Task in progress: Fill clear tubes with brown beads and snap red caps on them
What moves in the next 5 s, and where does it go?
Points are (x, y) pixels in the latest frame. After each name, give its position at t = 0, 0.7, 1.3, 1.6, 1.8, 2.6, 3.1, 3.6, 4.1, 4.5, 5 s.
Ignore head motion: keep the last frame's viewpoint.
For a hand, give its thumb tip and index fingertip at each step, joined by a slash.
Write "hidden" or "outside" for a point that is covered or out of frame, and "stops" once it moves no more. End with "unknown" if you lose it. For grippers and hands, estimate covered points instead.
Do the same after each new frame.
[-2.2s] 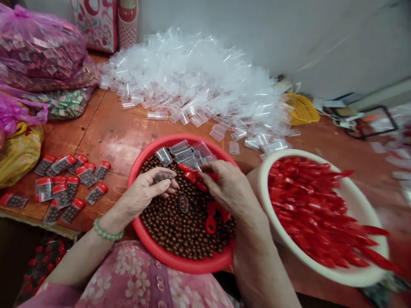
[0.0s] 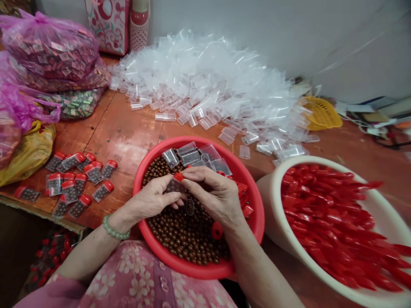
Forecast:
clear plastic tube: (175, 187) (167, 187) (164, 188) (165, 187) (167, 190) (165, 193) (169, 196) (136, 192) (106, 189) (89, 187) (89, 187)
red cap: (179, 177) (173, 175) (164, 175) (169, 175) (173, 178) (168, 181) (142, 174) (115, 166) (105, 179) (98, 186) (98, 186)
clear plastic tube: (189, 208) (189, 208) (189, 208) (189, 208) (189, 208) (189, 208) (189, 208) (189, 208) (190, 203) (185, 192) (178, 197)
left hand: (187, 196)/(186, 192) (173, 165)/(183, 186) (161, 167)/(165, 177) (157, 161)/(175, 179) (162, 162)/(181, 184) (164, 160)/(176, 191) (168, 170)/(180, 174) (113, 172)/(120, 166) (119, 176)/(118, 164) (166, 194)/(177, 180) (173, 207)/(179, 178)
right hand: (183, 182)/(180, 181) (164, 196)/(170, 171) (161, 193)/(156, 169) (179, 187)/(179, 176) (186, 177)/(197, 162) (153, 203)/(160, 171) (158, 204)/(159, 175) (192, 194)/(189, 180) (185, 210)/(183, 196) (183, 200)/(180, 186) (180, 206)/(174, 190)

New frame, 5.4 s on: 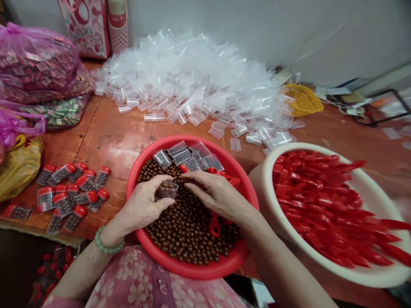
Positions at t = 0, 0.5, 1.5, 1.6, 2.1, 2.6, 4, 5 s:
clear plastic tube: (167, 192) (167, 189) (164, 186) (165, 187) (163, 189) (160, 186) (165, 187) (169, 189)
red cap: hidden (186, 171) (193, 172) (192, 174) (185, 191) (181, 178) (183, 180) (176, 179)
left hand: (172, 199)/(175, 179) (175, 201)/(179, 192) (180, 195)/(174, 187) (184, 196)/(174, 189) (186, 196)/(175, 189) (176, 201)/(173, 185) (179, 197)/(179, 193) (183, 199)/(185, 188)
right hand: (185, 185)/(177, 180) (189, 176)/(190, 174) (190, 173)/(191, 155) (190, 175)/(192, 156) (192, 185)/(179, 181) (184, 184)/(178, 171) (186, 182)/(180, 176) (180, 182)/(175, 174)

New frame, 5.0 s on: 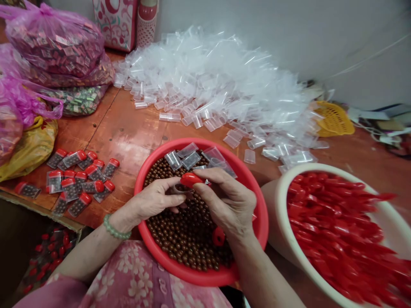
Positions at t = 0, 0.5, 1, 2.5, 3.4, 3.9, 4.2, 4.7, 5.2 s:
clear plastic tube: (180, 189) (178, 190) (174, 190) (172, 189) (171, 194) hidden hidden hidden hidden
red cap: (190, 180) (184, 181) (179, 178) (176, 177) (173, 182) (173, 187) (98, 163) hidden hidden
clear plastic tube: hidden hidden (195, 173) (195, 173) (195, 173) (195, 173) (202, 177) (201, 165) (194, 170)
left hand: (194, 201)/(196, 190) (195, 199)/(184, 202) (187, 190)/(183, 198) (182, 186)/(180, 194) (170, 168)/(177, 190) unknown
right hand: (193, 184)/(191, 174) (188, 186)/(186, 181) (164, 201)/(179, 169) (161, 203)/(176, 174) (161, 199)/(166, 172) (161, 201)/(171, 173) (191, 178)/(190, 169) (198, 173)/(202, 164) (202, 175)/(196, 169)

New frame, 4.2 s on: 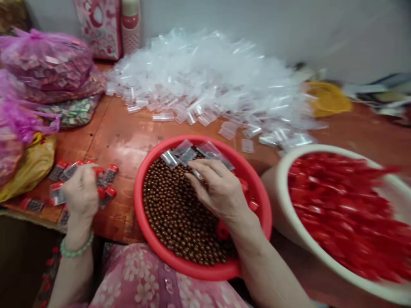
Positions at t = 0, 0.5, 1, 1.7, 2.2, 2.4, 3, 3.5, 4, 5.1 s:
red cap: (98, 171) hidden hidden hidden (95, 181) stops
clear plastic tube: (170, 159) (170, 159) hidden hidden (180, 185) (180, 189) (173, 190) (174, 194) hidden (188, 199)
red cap: (223, 229) (223, 229) (223, 229) (223, 229) (223, 229) (223, 229) (223, 229) (225, 231) (226, 219) (205, 208)
clear plastic tube: (196, 174) (198, 162) (191, 167) (192, 178) (192, 186) (192, 189) (199, 186) stops
left hand: (89, 171)/(100, 171) (129, 165)/(130, 159) (174, 164)/(172, 165) (161, 192)/(167, 194) (182, 199)/(187, 188) (181, 200)/(187, 190) (169, 191)/(173, 190) (165, 192)/(166, 194) (167, 204)/(169, 211) (204, 222)/(196, 207)
right hand: (188, 176)/(185, 167) (196, 169)/(199, 160) (200, 171)/(194, 166) (195, 207)/(188, 203) (193, 198)/(189, 193) (193, 197)/(184, 186) (230, 212)/(221, 203) (223, 236)/(215, 222) (232, 225)/(218, 216) (214, 215)/(205, 205)

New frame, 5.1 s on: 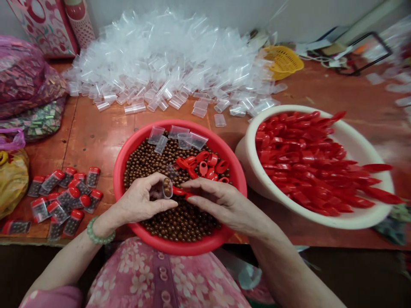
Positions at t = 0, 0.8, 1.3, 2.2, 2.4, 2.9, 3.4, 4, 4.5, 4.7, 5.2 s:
clear plastic tube: (163, 188) (161, 186) (160, 186) (160, 182) (158, 180) (156, 179) (156, 184) (156, 179) (152, 184) (150, 184) (148, 183)
red cap: (182, 192) (182, 201) (182, 179) (190, 170) (190, 171) (182, 170) (159, 173) (172, 166) (155, 172) (155, 173) (151, 171)
left hand: (179, 206)/(173, 193) (176, 199)/(170, 187) (175, 198)/(172, 185) (172, 199)/(176, 179) (169, 193)/(173, 175) (165, 186)/(169, 180) (169, 191)/(172, 184) (166, 188)/(168, 182) (166, 188)/(163, 191) (162, 186)/(162, 192) (156, 183)/(160, 191)
right hand: (189, 197)/(180, 190) (173, 204)/(169, 187) (187, 180)/(188, 173) (192, 170)/(192, 163) (192, 172)/(190, 163) (185, 172)/(188, 161) (166, 173)/(157, 166) (177, 169)/(169, 160) (161, 175)/(156, 170) (160, 178)/(156, 171) (149, 191)/(144, 166)

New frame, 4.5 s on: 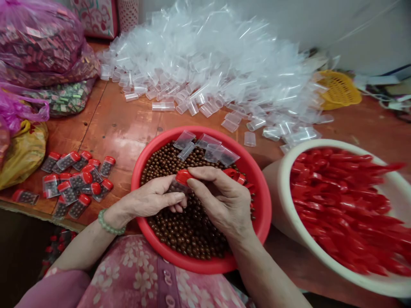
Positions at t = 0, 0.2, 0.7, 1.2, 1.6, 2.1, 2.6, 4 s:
clear plastic tube: (178, 188) (177, 189) (175, 187) (162, 193) (135, 190) (104, 187) (77, 185) (77, 185)
red cap: (184, 177) (183, 177) (179, 175) (164, 181) (136, 194) (109, 187) (88, 182) (88, 182)
clear plastic tube: (195, 177) (195, 177) (195, 177) (195, 177) (195, 177) (194, 178) (186, 186) (178, 182)
left hand: (195, 197)/(186, 199) (193, 195)/(184, 199) (189, 190)/(185, 198) (161, 172)/(171, 176) (133, 181)/(143, 195) (111, 168)/(110, 157) (184, 191)/(185, 189) (192, 196)/(191, 179)
right hand: (189, 182)/(185, 175) (186, 184)/(184, 176) (169, 194)/(175, 167) (160, 196)/(160, 174) (168, 200)/(166, 182) (187, 180)/(186, 176) (198, 186)/(195, 173) (203, 186)/(198, 179)

